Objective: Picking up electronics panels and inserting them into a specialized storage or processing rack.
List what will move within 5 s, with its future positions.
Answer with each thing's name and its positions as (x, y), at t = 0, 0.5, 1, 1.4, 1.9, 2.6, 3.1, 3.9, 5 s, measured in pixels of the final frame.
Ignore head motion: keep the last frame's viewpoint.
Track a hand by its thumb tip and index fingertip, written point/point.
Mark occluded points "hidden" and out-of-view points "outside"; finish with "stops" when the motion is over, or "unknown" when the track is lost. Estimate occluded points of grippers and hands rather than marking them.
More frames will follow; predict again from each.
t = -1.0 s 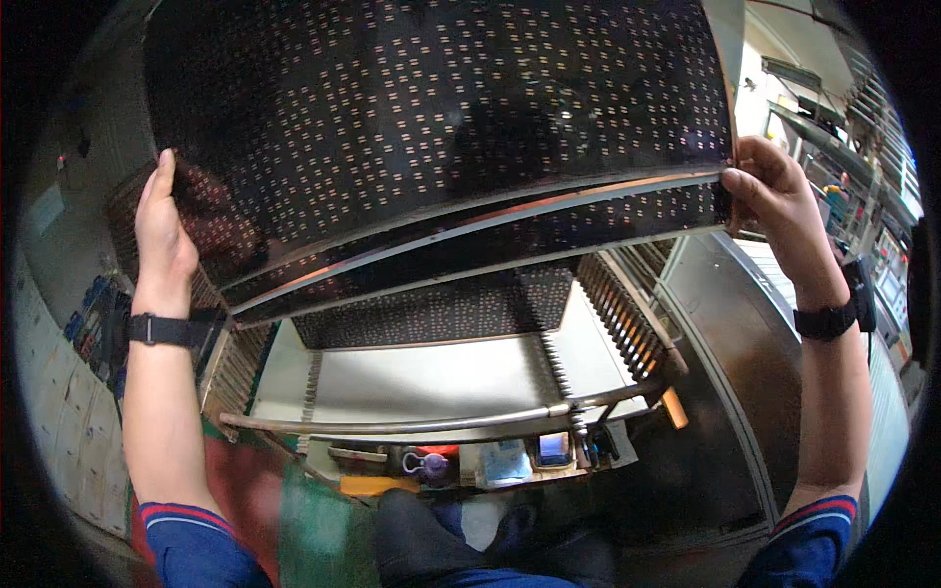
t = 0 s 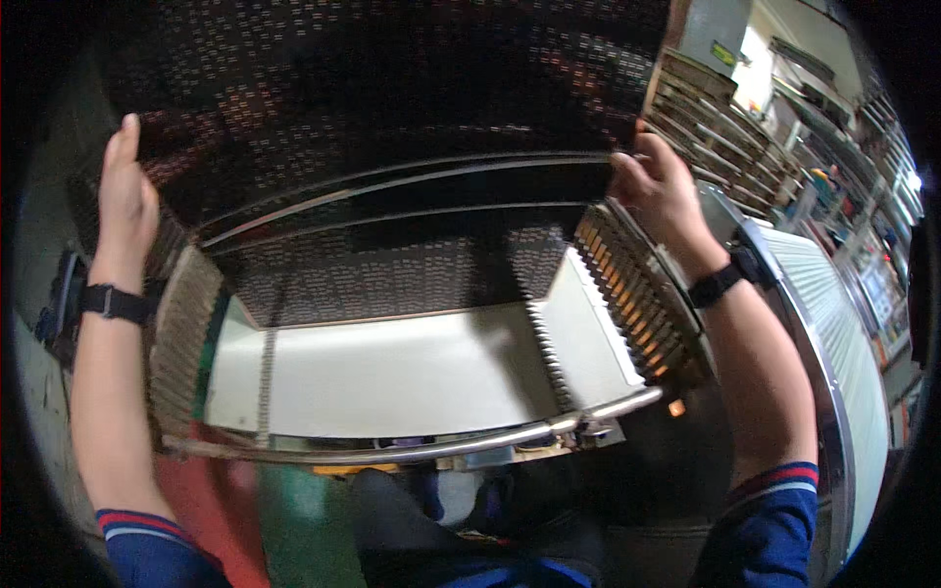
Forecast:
black circuit panel with copper pads: (390, 96) (389, 110) (394, 110) (385, 107) (385, 117) (396, 188) (450, 144) stops
slotted metal panel rack: (412, 338) (412, 338) (412, 338) (412, 338) (412, 338) (412, 338) (443, 332) (414, 310) (369, 245)
left hand: (130, 112)/(148, 109) (153, 116)/(156, 119) (164, 111)/(156, 118) (159, 116)/(140, 123) (162, 122)/(156, 117) (143, 121)/(128, 104) (507, 451)/(510, 397) (468, 398)/(459, 375) (350, 379)/(310, 335)
right hand: (615, 155)/(621, 156) (613, 171)/(625, 158) (620, 185)/(626, 169) (613, 184)/(622, 178) (642, 177)/(641, 168) (779, 274)/(763, 259) (678, 435)/(672, 429) (594, 450)/(591, 450) (516, 307)/(526, 274)

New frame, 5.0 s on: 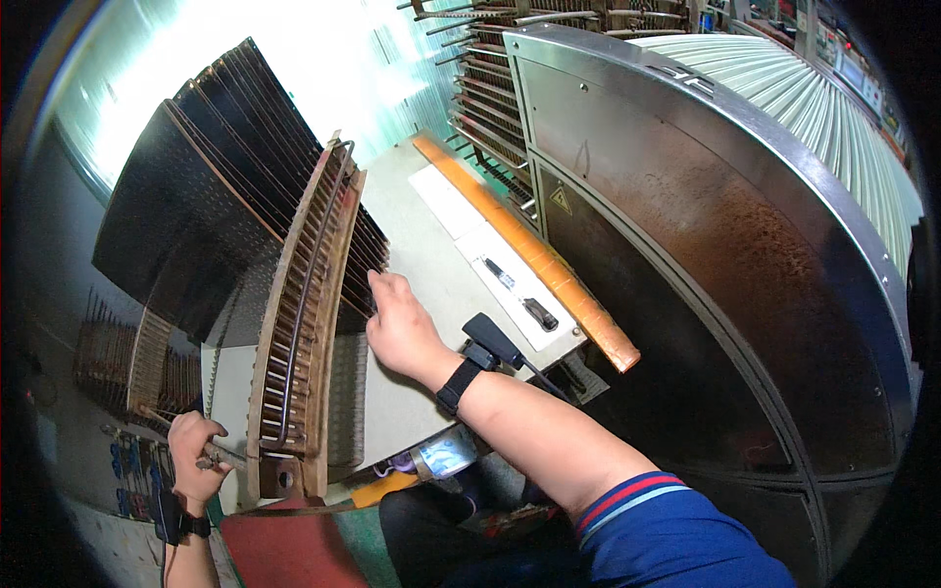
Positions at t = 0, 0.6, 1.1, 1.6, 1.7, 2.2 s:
slotted metal panel rack: (250, 323) (257, 323) (261, 328) (271, 320) (273, 314) (263, 325)
left hand: (240, 464)/(214, 437) (244, 462)/(217, 434) (244, 463)/(219, 434) (242, 457)/(219, 427) (243, 446)/(220, 421) (262, 431)/(239, 430)
right hand: (382, 314)/(377, 272) (387, 310)/(379, 274) (389, 327)/(380, 289) (394, 301)/(388, 282) (410, 278)/(401, 274) (416, 199)/(418, 185)

